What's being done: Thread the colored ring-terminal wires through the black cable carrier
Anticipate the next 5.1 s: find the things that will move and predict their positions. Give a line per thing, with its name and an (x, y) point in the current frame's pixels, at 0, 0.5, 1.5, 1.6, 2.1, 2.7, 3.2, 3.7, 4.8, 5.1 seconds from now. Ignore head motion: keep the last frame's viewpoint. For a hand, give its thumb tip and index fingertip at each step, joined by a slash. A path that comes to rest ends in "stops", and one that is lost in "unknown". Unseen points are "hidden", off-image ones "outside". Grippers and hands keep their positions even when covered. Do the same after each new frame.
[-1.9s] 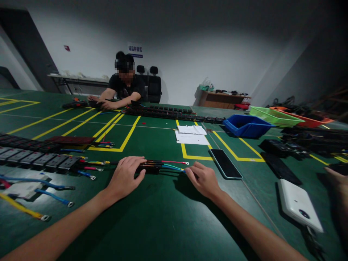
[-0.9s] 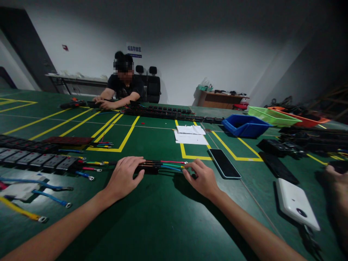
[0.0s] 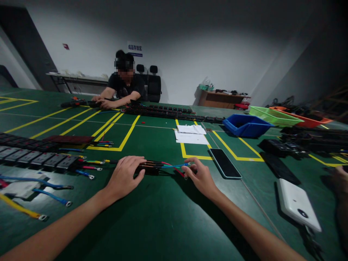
left hand: (143, 170)/(146, 162) (144, 170)/(146, 161) (145, 172)/(148, 162) (145, 172)/(149, 163) (145, 173)/(150, 164) (145, 172)/(149, 164) (144, 169)/(144, 159) (143, 168)/(144, 162) (143, 169)/(141, 168) (143, 170)/(141, 169)
right hand: (183, 167)/(184, 165) (183, 169)/(183, 165) (187, 162)/(196, 174) (188, 161)/(197, 173) (187, 163)/(197, 174) (187, 163)/(196, 174) (185, 162)/(192, 172) (185, 162)/(192, 173) (186, 164)/(193, 176) (185, 165)/(192, 177)

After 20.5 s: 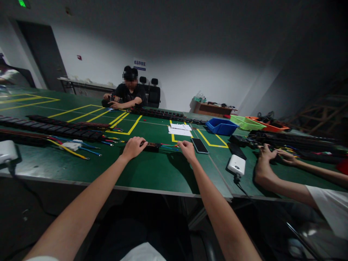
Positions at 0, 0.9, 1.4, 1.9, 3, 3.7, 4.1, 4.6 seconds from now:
right hand: (178, 141)/(179, 148) (178, 147)/(181, 150) (182, 138)/(178, 140) (181, 144)/(180, 151) (179, 143)/(180, 150) (184, 142)/(182, 145) (179, 145)/(179, 151) (180, 145)/(179, 149)

